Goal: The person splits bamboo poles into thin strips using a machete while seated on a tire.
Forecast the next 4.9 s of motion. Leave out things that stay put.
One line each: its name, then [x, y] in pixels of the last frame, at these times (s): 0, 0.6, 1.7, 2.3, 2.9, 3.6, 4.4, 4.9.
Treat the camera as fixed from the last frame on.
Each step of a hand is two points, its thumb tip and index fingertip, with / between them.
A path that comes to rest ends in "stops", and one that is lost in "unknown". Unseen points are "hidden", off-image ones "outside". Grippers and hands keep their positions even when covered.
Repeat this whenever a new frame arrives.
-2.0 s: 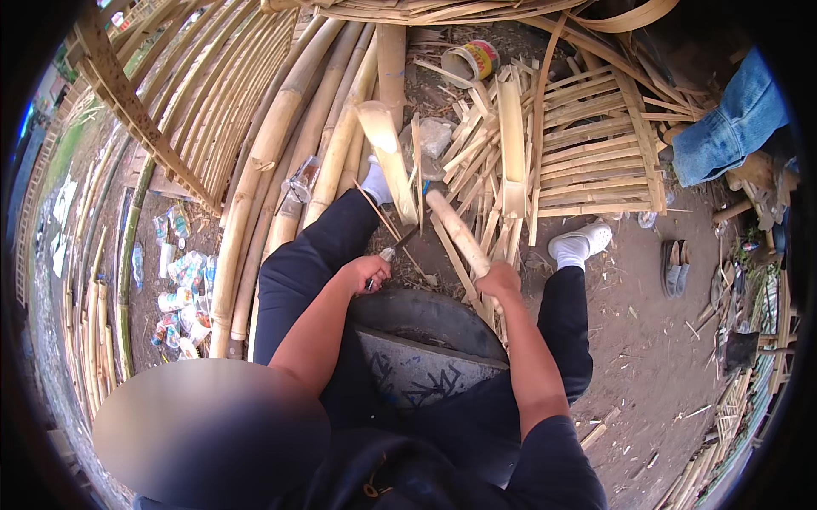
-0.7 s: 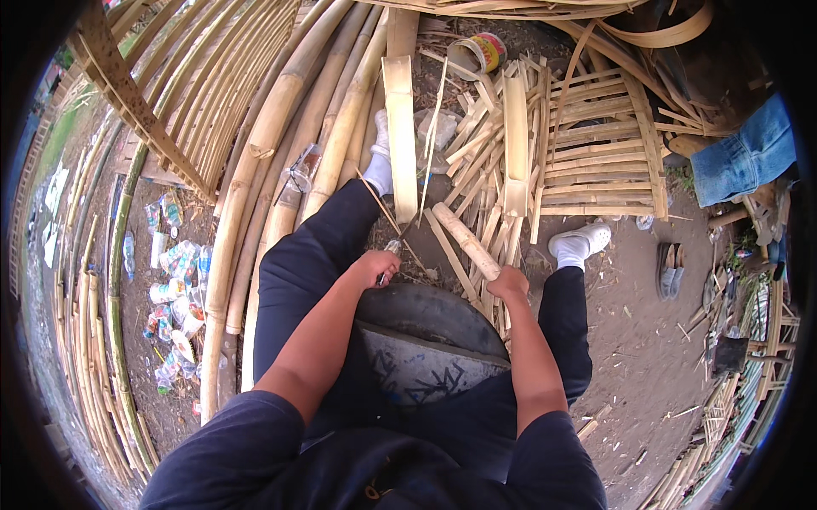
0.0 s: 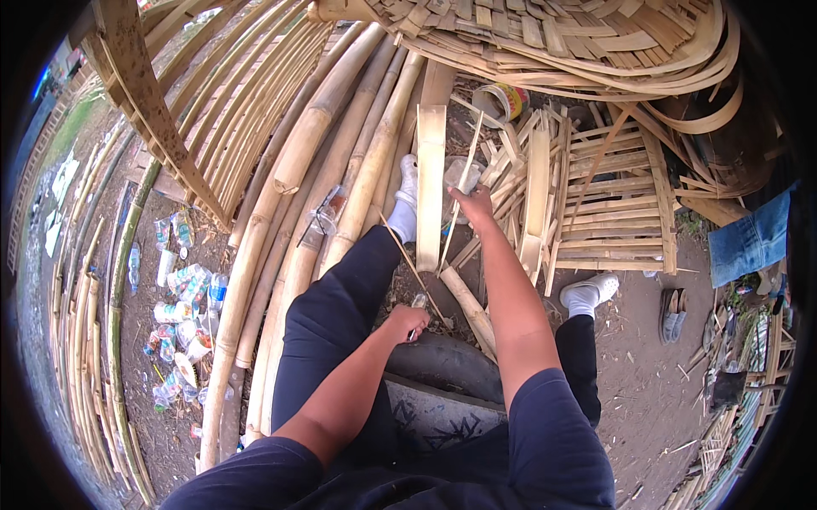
machete: [420, 302] [427, 302] [423, 297] [420, 295] [424, 295] [416, 267] [404, 255] [389, 238]
thick round bamboo club: [470, 310] [470, 310] [470, 310] [470, 310] [470, 310] [453, 277] hidden hidden
wide split bamboo section: [430, 187] [430, 187] [430, 187] [430, 187] [437, 234] [437, 236] [444, 232] [478, 260]
thin bamboo strip: [462, 185] [477, 197] [508, 320] [594, 292] [561, 209] hidden hidden hidden
left hand: [426, 322]/[421, 322] [434, 320]/[429, 319] [430, 311]/[423, 310] [428, 314]/[422, 312] [434, 310]/[427, 310] [423, 299]/[417, 299] [412, 288]/[407, 291] [404, 274]/[401, 272]
right hand: [448, 187]/[477, 186] [462, 206]/[457, 208] [541, 316]/[539, 314] [654, 336]/[648, 331] [536, 281]/[533, 282] [456, 276]/[458, 272] [445, 252]/[447, 249] [459, 278]/[469, 264]

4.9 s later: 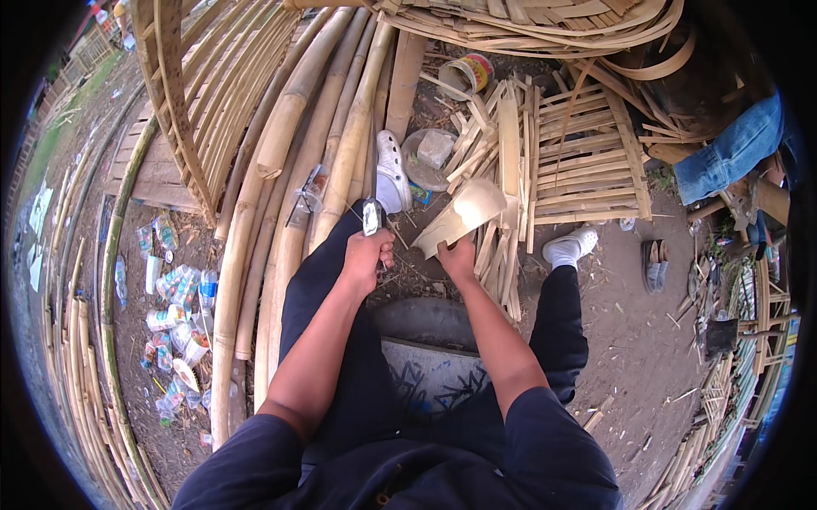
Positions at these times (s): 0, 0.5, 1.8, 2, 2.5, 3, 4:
machete: [373, 204] [385, 202] [450, 195] [457, 202] [466, 183] [454, 172] [466, 219]
thick round bamboo club: hidden hidden [463, 276] [460, 275] [461, 273] [471, 270] [522, 193]
wide split bamboo section: [460, 217] [444, 212] [433, 212] stops
left hand: [392, 237]/[388, 235] [396, 227]/[393, 256] [421, 274]/[420, 275] [422, 278]/[415, 284] [418, 263]/[414, 264] [418, 247]/[410, 251] [431, 291]/[411, 302]
right hand: [442, 241]/[449, 226] [437, 231]/[445, 239] [477, 298]/[486, 290] [477, 299]/[484, 290] [477, 304]/[482, 292] [480, 279]/[482, 274] [464, 215]/[466, 215]

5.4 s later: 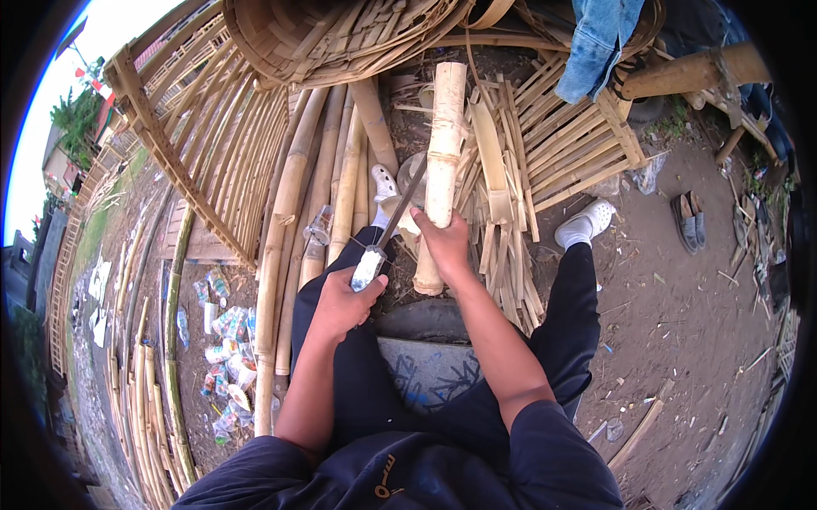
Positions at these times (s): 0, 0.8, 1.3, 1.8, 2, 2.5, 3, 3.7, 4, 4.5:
machete: [398, 213] [399, 201] [372, 188] [384, 200] [373, 201] [384, 203] [370, 224] [413, 189] [409, 180] [412, 158]
thick round bamboo club: [442, 178] [455, 158] [444, 157] [440, 183] [427, 168] [428, 135] [449, 203] [490, 210] [492, 211] [507, 211]
wide split bamboo section: [410, 222] [410, 222] [410, 222] [410, 222] [410, 222] [410, 222] [410, 222] [418, 206] [415, 196] [432, 168]
left hand: [386, 280]/[375, 289] [351, 254]/[339, 252] [343, 242]/[338, 238] [356, 253]/[352, 247] [347, 253]/[342, 246] [352, 261]/[347, 257] [340, 264]/[336, 261] [353, 206]/[352, 203] [346, 198]/[346, 196] [352, 194]/[352, 189]
right hand: [416, 213]/[423, 212] [477, 220]/[489, 209] [482, 216]/[498, 202] [483, 238]/[495, 225] [477, 222]/[487, 210] [473, 198]/[488, 182] [477, 261]/[489, 253] [490, 272]/[496, 270] [491, 274]/[497, 269] [500, 275]/[504, 272]

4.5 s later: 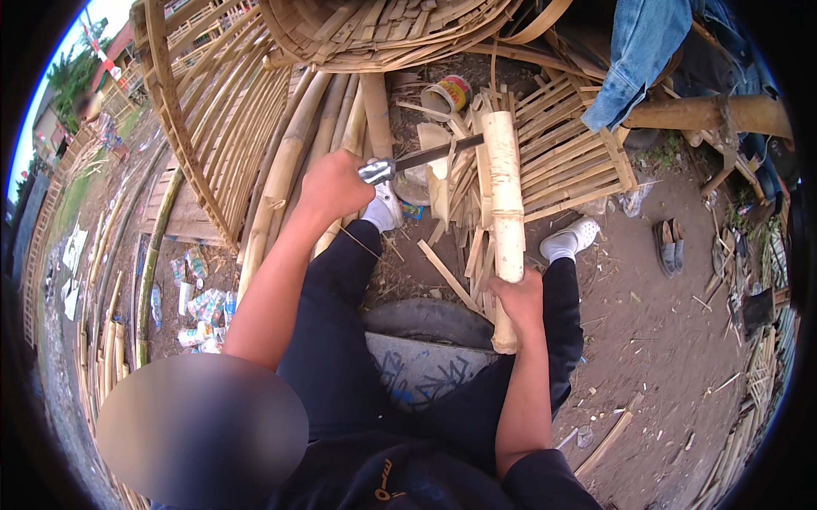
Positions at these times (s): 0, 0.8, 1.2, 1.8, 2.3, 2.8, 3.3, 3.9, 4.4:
machete: [424, 157] [419, 177] [413, 185] [435, 182] [410, 174] [417, 179] [426, 180] [427, 182] [413, 204]
thick round bamboo club: [507, 219] [504, 225] [481, 213] [525, 162] [622, 133] [574, 94] [496, 121] [542, 101] [488, 173]
wide split bamboo section: [437, 168] [420, 190] [418, 191] [428, 196] [406, 188] [413, 192] stops
left hand: [360, 185]/[359, 180] [357, 203]/[359, 198] [365, 216]/[360, 211] [385, 222]/[376, 215] [363, 218]/[355, 216] [370, 222]/[362, 218] [383, 229]/[374, 225] [388, 231]/[374, 224] [385, 243]/[376, 237]
right hand: [494, 279]/[497, 277] [494, 283]/[499, 280] [480, 270]/[488, 266] [493, 217]/[506, 210] [517, 174]/[525, 169] [518, 159]/[527, 148] [497, 195]/[506, 187] [515, 175]/[523, 167] [489, 229]/[497, 227]

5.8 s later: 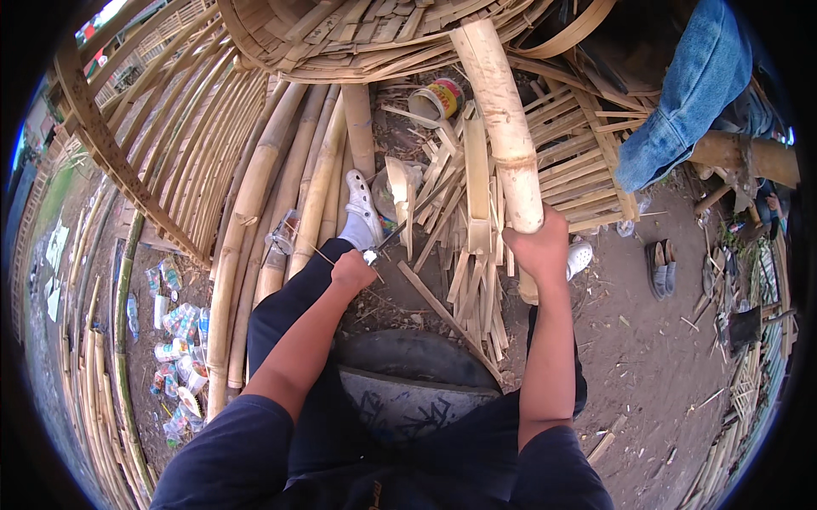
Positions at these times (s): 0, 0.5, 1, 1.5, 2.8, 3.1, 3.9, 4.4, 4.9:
machete: [396, 232] [386, 243] [390, 249] [403, 252] [386, 279] [398, 272] [390, 276] [385, 238] [382, 242]
thick round bamboo club: [516, 161] [521, 178] [478, 198] [464, 235] [474, 260] [488, 258] [458, 264] [441, 303] [452, 304]
wide split bamboo section: [402, 198] [396, 205] [401, 200] [428, 202] [386, 224] [407, 207] [396, 202] [362, 181] [360, 181]
left hand: [370, 268]/[359, 264] [368, 276]/[357, 271] [371, 276]/[364, 271] [381, 274]/[373, 268] [363, 305]/[354, 298] [374, 304]/[368, 298] [373, 306]/[366, 303] [360, 295]/[358, 291] [359, 297]/[356, 293]
right hand: [507, 230]/[514, 217] [493, 240]/[503, 232] [482, 253]/[489, 244] [475, 276]/[481, 272] [480, 309]/[489, 303] [489, 307]/[496, 305] [467, 312]/[476, 307] [449, 326]/[474, 321] [456, 328]/[476, 324]

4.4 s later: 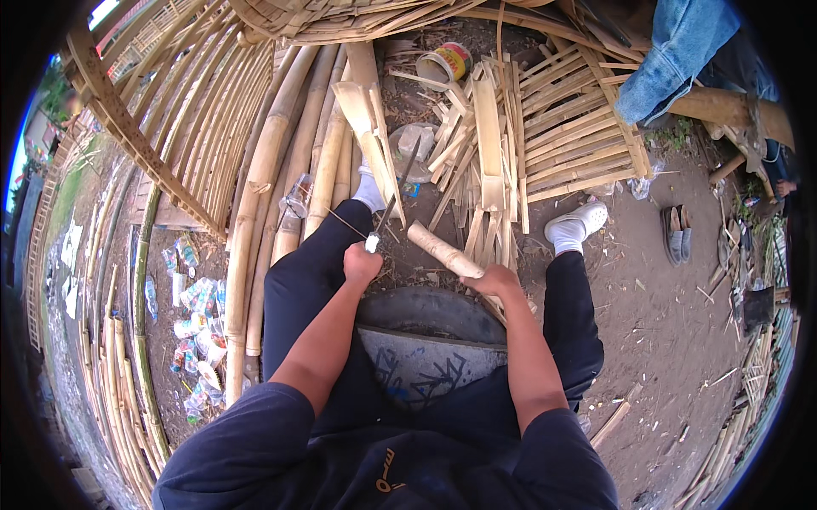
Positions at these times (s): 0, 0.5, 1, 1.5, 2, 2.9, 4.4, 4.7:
machete: [396, 198] [393, 201] [408, 224] [410, 236] [406, 229] [392, 241] [402, 238] [408, 239]
thick round bamboo club: [454, 260] [465, 262] [488, 223] [474, 177] [493, 185] [457, 227] [475, 194] [475, 235]
wide split bamboo section: [370, 143] [368, 143] [401, 153] [411, 173] [416, 164] [382, 200] [401, 197] [404, 202]
left hand: [373, 256]/[371, 252] [372, 257]/[370, 253] [390, 261]/[388, 256] [386, 274]/[381, 270] [391, 259]/[385, 257] [382, 271]/[373, 267] [388, 260]/[378, 256] [390, 260]/[381, 254]
right hand: [463, 283]/[487, 278] [470, 286]/[490, 282] [483, 249]/[507, 264] [472, 213]/[481, 225] [495, 222]/[505, 231] [463, 257]/[488, 265] [489, 240]/[500, 233] [488, 268]/[499, 259]

